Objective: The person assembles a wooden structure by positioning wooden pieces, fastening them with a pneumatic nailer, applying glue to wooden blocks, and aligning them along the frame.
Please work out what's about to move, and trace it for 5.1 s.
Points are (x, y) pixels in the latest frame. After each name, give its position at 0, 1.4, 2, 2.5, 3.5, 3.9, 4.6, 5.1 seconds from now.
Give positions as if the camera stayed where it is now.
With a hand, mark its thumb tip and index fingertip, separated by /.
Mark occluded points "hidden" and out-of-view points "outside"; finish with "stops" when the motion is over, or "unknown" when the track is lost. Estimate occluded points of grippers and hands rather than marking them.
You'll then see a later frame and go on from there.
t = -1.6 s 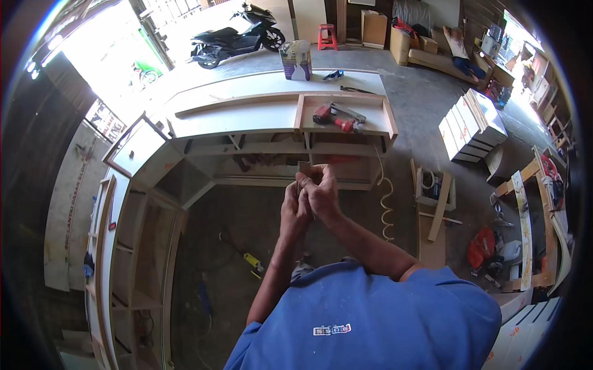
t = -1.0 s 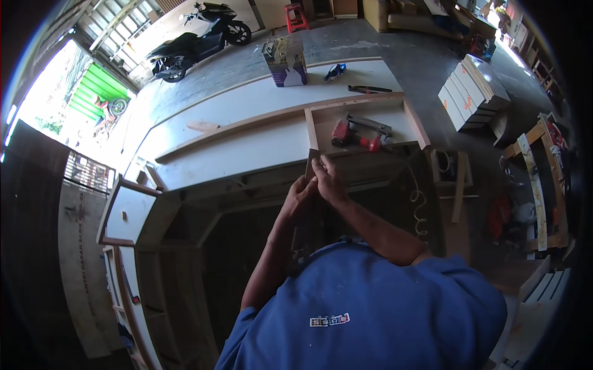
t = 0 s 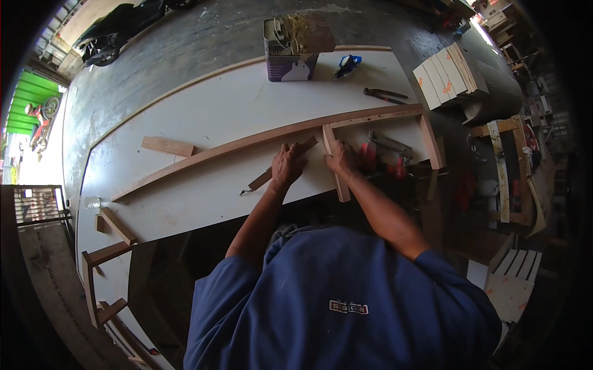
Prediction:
thin dark wood strip with a pointed end: (281, 166) (275, 149) (278, 148) stops
short wooden block: (335, 162) (339, 166) (340, 165) (337, 166) (330, 176) (328, 175) (332, 173) (327, 177)
long wooden frame rail: (273, 135) (273, 135) (273, 135) (273, 135) (290, 139) (291, 136) (296, 136) (292, 143)
left hand: (302, 157)/(298, 147) (303, 150)/(303, 144) (308, 150)/(311, 145) (310, 149)/(311, 143) (320, 131)/(308, 128) (323, 144)/(309, 127) (323, 122)/(311, 129) (307, 112)/(303, 126)

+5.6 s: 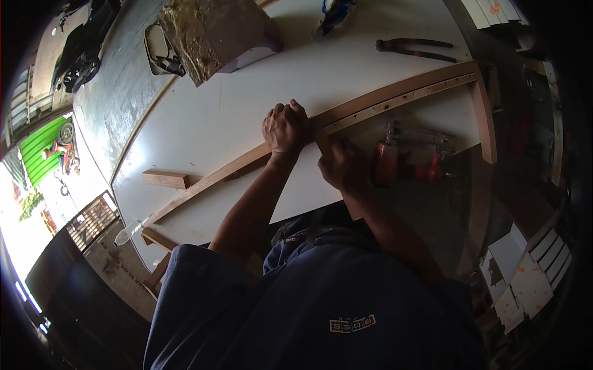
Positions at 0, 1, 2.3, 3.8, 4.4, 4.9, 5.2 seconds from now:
red pneumatic nailer: (408, 159) (408, 159) (375, 162) (366, 156) (357, 163) stops
long wooden frame rail: (287, 137) (290, 123) (283, 121) (283, 118) stops
left hand: (294, 104)/(294, 118) (333, 151)/(299, 107) (331, 147)/(308, 113) (332, 141)/(311, 114) (325, 137)/(309, 116) stops
right hand: (327, 156)/(331, 145) (336, 167)/(351, 148) (400, 164)/(381, 150) (390, 153)/(370, 140) (380, 156)/(361, 146) (382, 155)/(363, 142) (385, 153)/(367, 140)

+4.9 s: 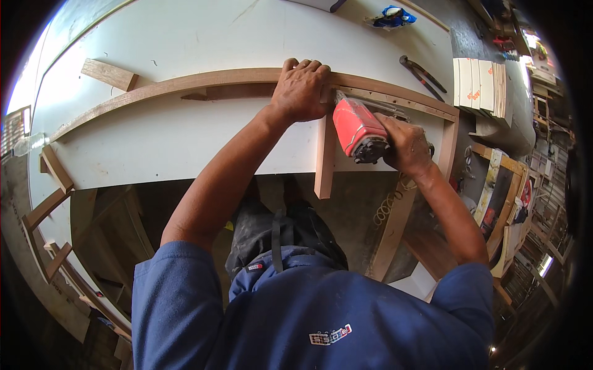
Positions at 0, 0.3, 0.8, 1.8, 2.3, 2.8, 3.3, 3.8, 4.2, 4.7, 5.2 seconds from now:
thin dark wood strip with a pointed end: (247, 92) (247, 92) (247, 92) (247, 92) (247, 92) (247, 92) (247, 92) (247, 92) (247, 92) (255, 89) (200, 125)
red pneumatic nailer: (362, 130) (361, 128) (403, 166) (404, 147) (401, 147) (410, 151) (410, 145) (410, 140) (424, 152) stops
long wooden frame rail: (267, 75) (265, 76) (257, 77) (262, 69) (258, 71) (254, 65) (254, 65) (254, 65) (254, 65) (240, 68) (227, 65)
left hand: (329, 100)/(326, 73) (331, 98)/(327, 75) (322, 84)/(318, 74) (368, 96)/(358, 75) (367, 95)/(349, 81) (360, 104)/(350, 75) (322, 126)/(306, 124) (300, 123)/(287, 128) (180, 136)/(183, 142) (161, 105)/(153, 82) (163, 90)/(159, 82)
right hand: (385, 134)/(377, 114) (386, 134)/(379, 114) (402, 185)/(407, 174) (405, 152)/(405, 152) (403, 154)/(401, 151) (410, 151)/(410, 147) (412, 143)/(416, 142) (423, 148)/(427, 147) (407, 145)/(409, 142) (246, 113)/(253, 89) (186, 157)/(185, 129)

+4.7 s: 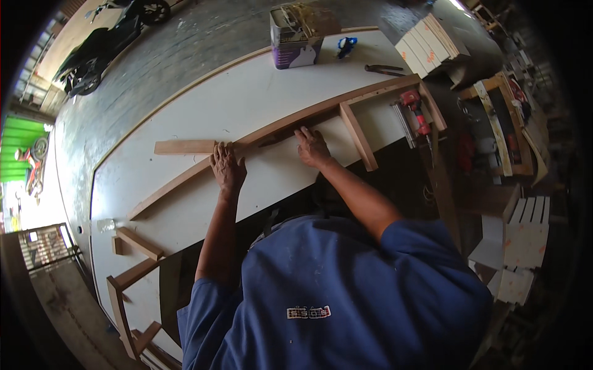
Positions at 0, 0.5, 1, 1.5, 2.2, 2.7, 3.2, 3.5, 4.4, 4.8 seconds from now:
thin dark wood strip with a pointed end: (298, 129) (273, 164) (269, 171) stops
short wooden block: (185, 147) (185, 147) (185, 147) (185, 147) (185, 147) (160, 153) (153, 270) (200, 308) (180, 261) (174, 266)
long wooden frame rail: (273, 129) (263, 130) (266, 127) (267, 130) (255, 136) stops
left hand: (241, 158)/(230, 144) (237, 149)/(231, 145) (226, 160)/(216, 148) (229, 165)/(208, 157) (226, 205)/(218, 202) (179, 213)/(175, 209) (155, 257)/(155, 254) (196, 295)/(200, 296) (186, 247)/(187, 250) (180, 257)/(181, 259)
right hand: (300, 146)/(297, 129) (271, 189)/(263, 171) (351, 137)/(359, 128) (350, 133)/(359, 122) (216, 143)/(215, 129) (180, 160)/(182, 151) (242, 130)/(246, 130) (187, 124)/(186, 128) (224, 130)/(227, 133) (212, 125)/(213, 127)

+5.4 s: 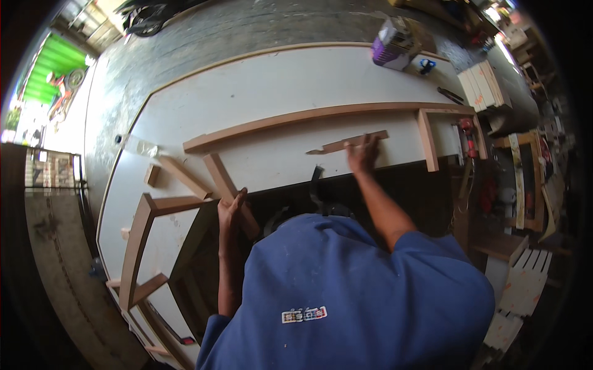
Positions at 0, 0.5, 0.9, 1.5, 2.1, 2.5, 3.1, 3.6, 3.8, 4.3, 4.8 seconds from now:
thin dark wood strip with a pointed end: (348, 142) (246, 215) stops
short wooden block: (231, 194) (239, 185) (301, 155) (316, 150) (321, 156) stops
left hand: (244, 190)/(242, 196) (252, 184)/(247, 190) (311, 159)/(298, 162) (317, 155)/(309, 155) (314, 162)/(292, 167) (282, 230)/(280, 237) (286, 268)/(281, 276) (306, 223)/(295, 225) (327, 223)/(322, 214) (335, 230)/(326, 226) (408, 161)/(400, 161)
right hand: (345, 143)/(364, 132) (293, 188)/(291, 174) (381, 175)/(384, 167) (406, 179)/(403, 173) (408, 153)/(404, 143) unknown

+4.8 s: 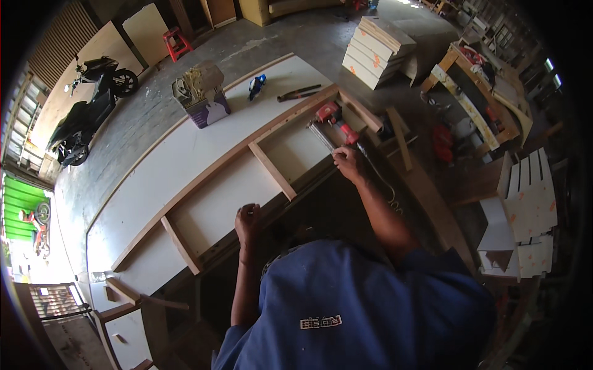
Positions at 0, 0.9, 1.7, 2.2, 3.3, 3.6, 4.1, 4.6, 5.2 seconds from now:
red pneumatic nailer: (334, 125) (334, 128) (359, 103) (363, 109) (333, 120) stops
pale wooden stick with dark spots: (295, 115) (300, 110) (306, 127) (301, 113) (208, 219) (221, 213) (220, 182) (209, 185) (205, 182)
left hand: (256, 205)/(253, 207) (286, 146)/(271, 129) (300, 143)/(285, 134) (294, 135)/(282, 129) (213, 249)/(211, 251) (224, 229)/(219, 223) (181, 234)/(170, 237) (192, 243)/(188, 248) (190, 242)/(186, 248)
right hand: (334, 154)/(333, 153) (346, 135)/(349, 124) (366, 110)/(369, 105) (371, 118)/(373, 113) (296, 134)/(295, 117) (240, 202)/(226, 197) (231, 180)/(225, 178) (216, 187)/(210, 184) (222, 174)/(212, 163)

